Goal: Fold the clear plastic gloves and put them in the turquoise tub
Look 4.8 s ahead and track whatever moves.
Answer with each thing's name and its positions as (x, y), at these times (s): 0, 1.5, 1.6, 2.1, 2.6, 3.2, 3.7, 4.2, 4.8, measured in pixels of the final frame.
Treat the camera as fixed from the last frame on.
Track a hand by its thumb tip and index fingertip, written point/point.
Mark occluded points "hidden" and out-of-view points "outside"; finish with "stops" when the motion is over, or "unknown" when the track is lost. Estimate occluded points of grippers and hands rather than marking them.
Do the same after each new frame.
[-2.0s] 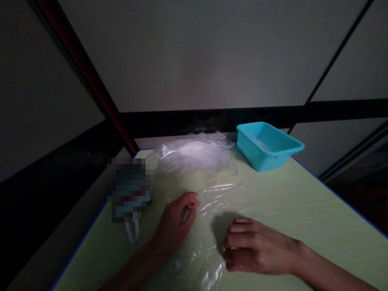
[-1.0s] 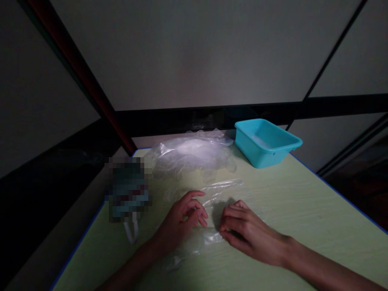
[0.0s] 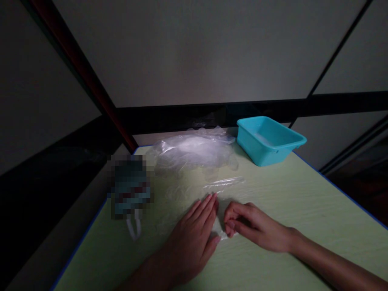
clear plastic glove: (200, 217) (210, 235) (211, 237) (223, 233) (226, 232) (229, 235) (228, 232) (227, 228) (226, 224)
left hand: (216, 237)/(223, 207) (202, 207)/(205, 190) (202, 208)/(205, 190) (247, 285)/(257, 271) outside (190, 201)/(195, 194) (194, 195)/(197, 184) (199, 194)/(205, 182) (204, 185)/(206, 176)
right hand: (229, 224)/(230, 230) (246, 268)/(227, 263) (244, 275)/(224, 270) (245, 204)/(237, 206) (239, 201)/(227, 190) (237, 199)/(229, 187) (229, 188)/(222, 182) (220, 189)/(214, 181) (218, 183)/(214, 175)

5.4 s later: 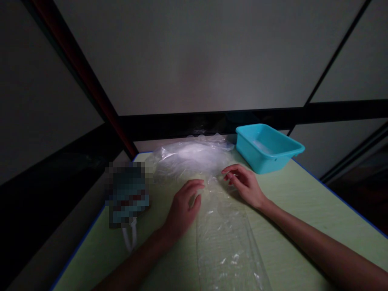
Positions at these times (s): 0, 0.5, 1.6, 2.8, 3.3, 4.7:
clear plastic glove: (226, 234) (225, 236) (225, 234) (222, 233) (220, 226) (223, 206)
left hand: (197, 193)/(204, 186) (212, 207)/(220, 194) (202, 197)/(223, 201) (207, 204)/(226, 206) (211, 208)/(228, 216) (215, 212)/(231, 220)
right hand: (229, 173)/(225, 171) (223, 180)/(220, 179) (230, 204)/(236, 217) outside (254, 267)/(256, 268) (249, 195)/(222, 201)

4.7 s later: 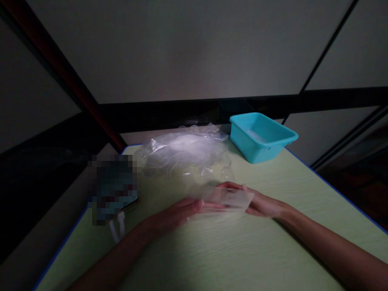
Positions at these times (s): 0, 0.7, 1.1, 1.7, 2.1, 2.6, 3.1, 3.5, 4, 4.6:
clear plastic glove: (215, 196) (212, 189) (213, 188) (212, 187) (212, 186) (211, 188) (210, 191) (211, 193) (213, 198) (215, 203)
left hand: (206, 204)/(224, 210) (198, 183)/(207, 178) (197, 191)/(184, 168) (193, 188)/(185, 166) (209, 218)/(212, 189) (210, 233)/(211, 199) (206, 231)/(214, 206) (206, 229)/(213, 220) (203, 225)/(203, 236) (206, 231)/(199, 249)
right hand: (241, 184)/(215, 192) (228, 186)/(220, 186) (230, 189)/(228, 170) (232, 186)/(229, 174) (226, 207)/(218, 182) (223, 236)/(213, 191) (229, 223)/(216, 204) (229, 228)/(221, 216) (233, 223)/(236, 224) (235, 227)/(243, 232)

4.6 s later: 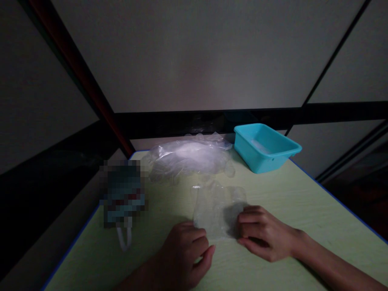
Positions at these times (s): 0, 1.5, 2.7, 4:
left hand: (210, 241)/(203, 259) (222, 220)/(215, 189) (204, 240)/(214, 219) (203, 233)/(211, 226)
right hand: (239, 238)/(247, 244) (225, 217)/(223, 189) (247, 251)/(253, 251) (250, 233)/(253, 238)

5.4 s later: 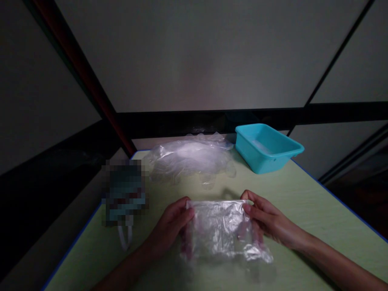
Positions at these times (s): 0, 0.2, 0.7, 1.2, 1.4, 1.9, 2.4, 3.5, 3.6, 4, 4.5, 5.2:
clear plastic glove: (223, 231) (220, 233) (219, 225) (217, 226) (219, 225) (218, 223) (213, 224) (217, 225) stops
left hand: (198, 209)/(192, 219) (198, 201)/(191, 210) (225, 182)/(228, 180) (196, 206)/(200, 195) (226, 227)/(221, 193) (230, 238)/(219, 196) (207, 242)/(201, 195) (196, 208)/(203, 218) stops
right hand: (242, 205)/(246, 211) (237, 208)/(243, 211) (251, 244)/(255, 238) (228, 223)/(219, 192) (226, 222)/(218, 194) (224, 224)/(218, 195) (226, 224)/(219, 193) (250, 240)/(262, 249) (250, 240)/(262, 249) (252, 240)/(262, 251) (253, 241)/(257, 248) (245, 228)/(237, 224)

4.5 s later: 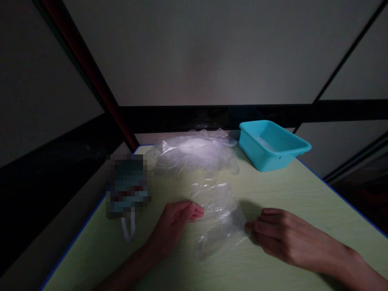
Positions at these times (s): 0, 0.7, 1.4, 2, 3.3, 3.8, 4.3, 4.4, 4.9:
clear plastic glove: (217, 218) (219, 220) (215, 213) (211, 198) (211, 209) (209, 204) stops
left hand: (198, 203)/(205, 214) (197, 204)/(205, 215) (183, 196)/(188, 211) (183, 195)/(185, 206) (178, 193)/(179, 193) (226, 240)/(237, 214) (236, 253)/(241, 212) stops
right hand: (255, 238)/(258, 245) (247, 225)/(238, 221) (246, 219)/(236, 216) (233, 195)/(233, 195) (232, 197)/(227, 188) (246, 215)/(236, 212) (245, 215)/(235, 211) (246, 216)/(234, 210) (249, 211)/(240, 209)

